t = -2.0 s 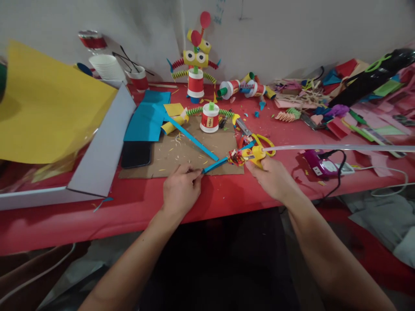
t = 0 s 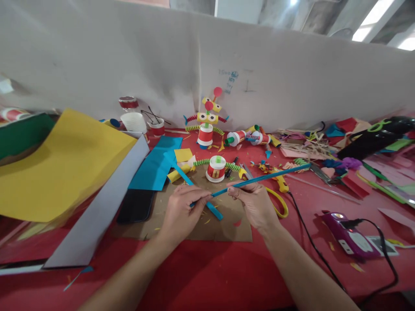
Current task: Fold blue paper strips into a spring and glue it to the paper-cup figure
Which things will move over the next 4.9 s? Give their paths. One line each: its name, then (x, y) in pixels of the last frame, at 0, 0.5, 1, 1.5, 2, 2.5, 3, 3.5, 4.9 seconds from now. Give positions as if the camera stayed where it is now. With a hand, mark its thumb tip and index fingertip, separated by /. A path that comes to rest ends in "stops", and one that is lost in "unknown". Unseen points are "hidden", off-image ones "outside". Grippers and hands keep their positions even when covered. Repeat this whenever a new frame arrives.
long blue paper strip: (254, 181) (245, 176) (232, 174) (216, 182) (210, 181) (196, 186) (192, 196) (201, 203) (205, 156)
long blue paper strip: (187, 180) (187, 180) (187, 180) (187, 180) (187, 180) (187, 180) (187, 180) (187, 180) (176, 173)
left hand: (211, 196)/(215, 197) (206, 194)/(209, 194) (200, 197)/(211, 187) (212, 201)/(214, 197) (209, 199)/(206, 197) (203, 193)/(199, 196) (184, 179)/(178, 184) (157, 168)/(160, 163) (194, 185)/(191, 186)
right hand: (227, 189)/(228, 185) (255, 173)/(257, 173) (216, 187)/(214, 184) (213, 188)/(213, 193) (232, 174)/(230, 169) (202, 209)/(205, 217) (205, 215)/(213, 224) (213, 214)/(219, 221) (215, 193)/(215, 191)

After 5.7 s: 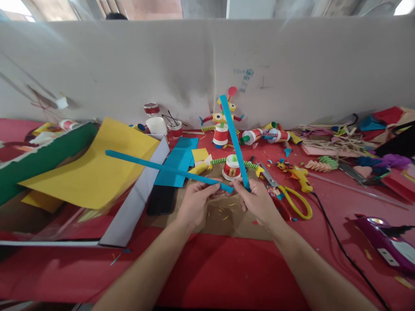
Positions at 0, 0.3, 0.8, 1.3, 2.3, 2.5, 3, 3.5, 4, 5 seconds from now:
yellow hot glue gun: (300, 176) (300, 176) (300, 176) (300, 176) (321, 173) (307, 208) (274, 223) (272, 223) (286, 209) (300, 184)
long blue paper strip: (235, 143) (227, 140) (192, 178) (200, 191) (200, 191) (200, 191) (200, 191) (200, 191) (200, 191) (196, 189)
long blue paper strip: (170, 170) (160, 162) (128, 155) (166, 159) (206, 173) (209, 171) (212, 169) (211, 167) (211, 169) (81, 196)
left hand: (221, 184)/(223, 183) (212, 178)/(211, 177) (206, 177)/(205, 175) (221, 182)/(219, 182) (233, 212)/(234, 211) (232, 213)/(232, 212) (232, 213)/(232, 212) (232, 213)/(232, 213) (231, 212)/(232, 212) (168, 157)/(173, 159)
right hand: (232, 182)/(228, 185) (231, 187)/(229, 190) (235, 191)/(223, 178) (226, 190)/(225, 191) (307, 192)/(314, 180) (299, 218)/(303, 218) (273, 236)/(271, 229) (272, 236)/(268, 227) (285, 223)/(288, 223) (243, 195)/(240, 197)

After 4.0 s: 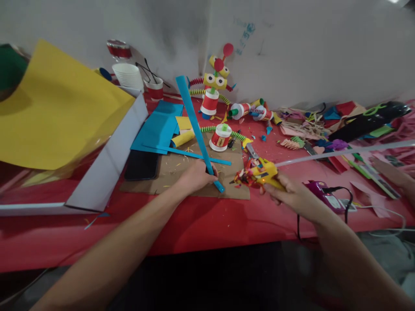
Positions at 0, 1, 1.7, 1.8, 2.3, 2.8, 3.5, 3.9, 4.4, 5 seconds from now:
yellow hot glue gun: (266, 174) (277, 156) stops
long blue paper strip: (189, 155) (185, 153) (274, 72) (251, 85) (252, 92) (250, 90) (239, 94) (262, 71) (242, 98) (257, 59)
long blue paper strip: (199, 136) (14, 142) (126, 116) (137, 120) (140, 122) (139, 126) (151, 130) (152, 123) (164, 131) (152, 131)
left hand: (217, 178)/(218, 178) (151, 109)/(157, 115) (202, 137)/(202, 143) (205, 141)/(205, 146) (210, 142)/(207, 147) (209, 142)/(207, 146) (214, 154)/(209, 148) (223, 148)/(216, 144) (218, 150)/(212, 145) (221, 150)/(216, 146)
right hand: (264, 184)/(265, 184) (227, 165)/(224, 167) (235, 140)/(238, 141) (228, 144)/(230, 145) (220, 149)/(223, 152) (218, 150)/(221, 151) (220, 150)/(216, 149) (222, 150)/(221, 150) (224, 147)/(220, 145) (222, 150)/(221, 151)

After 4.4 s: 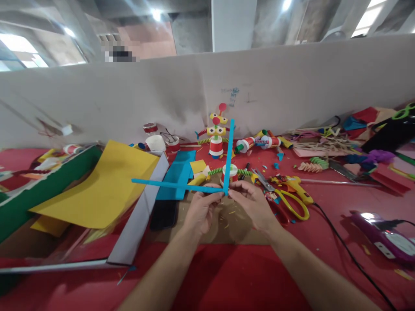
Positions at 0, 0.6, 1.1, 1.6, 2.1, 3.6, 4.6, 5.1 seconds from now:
long blue paper strip: (230, 156) (235, 131) (229, 149) (225, 145) (201, 143) (172, 191) (239, 261) (306, 186)
long blue paper strip: (178, 186) (170, 188) (156, 197) (276, 256) (304, 179) (235, 134) (221, 140) (207, 142)

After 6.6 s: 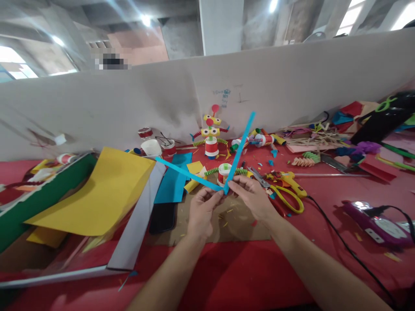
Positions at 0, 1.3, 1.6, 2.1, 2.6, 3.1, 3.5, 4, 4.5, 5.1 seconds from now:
long blue paper strip: (240, 151) (213, 143) (200, 142) (181, 148) (170, 156) (176, 168) (184, 171) (170, 179) (149, 208) (282, 252)
long blue paper strip: (188, 175) (313, 251) (293, 175) (292, 173) (287, 165) (256, 152) (248, 152) (238, 144) (229, 143) (216, 141)
right hand: (228, 184)/(226, 187) (223, 191)/(220, 189) (223, 191)/(220, 189) (223, 190)/(221, 191) (222, 193)/(219, 190) (222, 192)/(224, 197) (227, 186)/(227, 194) (226, 188)/(225, 190) (227, 190)/(226, 192) (221, 197)/(217, 192)

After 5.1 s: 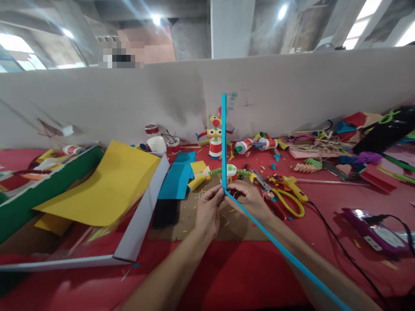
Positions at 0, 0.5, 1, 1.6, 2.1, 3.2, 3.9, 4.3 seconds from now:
long blue paper strip: (285, 253) (285, 175) (279, 172) (273, 161) (259, 160) (242, 145) (233, 140) (237, 141)
long blue paper strip: (224, 142) (208, 143) (209, 152) (202, 159) (206, 169) (176, 183) (186, 184) (175, 186)
left hand: (227, 191)/(225, 186) (227, 191)/(224, 188) (225, 187)/(229, 188) (229, 191)/(228, 192) (229, 191)/(226, 194) (229, 191)/(230, 195) (227, 190)/(227, 194) (228, 189)/(231, 191)
right hand: (227, 196)/(223, 192) (229, 192)/(226, 192) (230, 190)/(227, 191) (230, 191)/(230, 198) (233, 187)/(233, 198) (234, 187)/(235, 195) (230, 192)/(229, 200) (230, 191)/(227, 191)

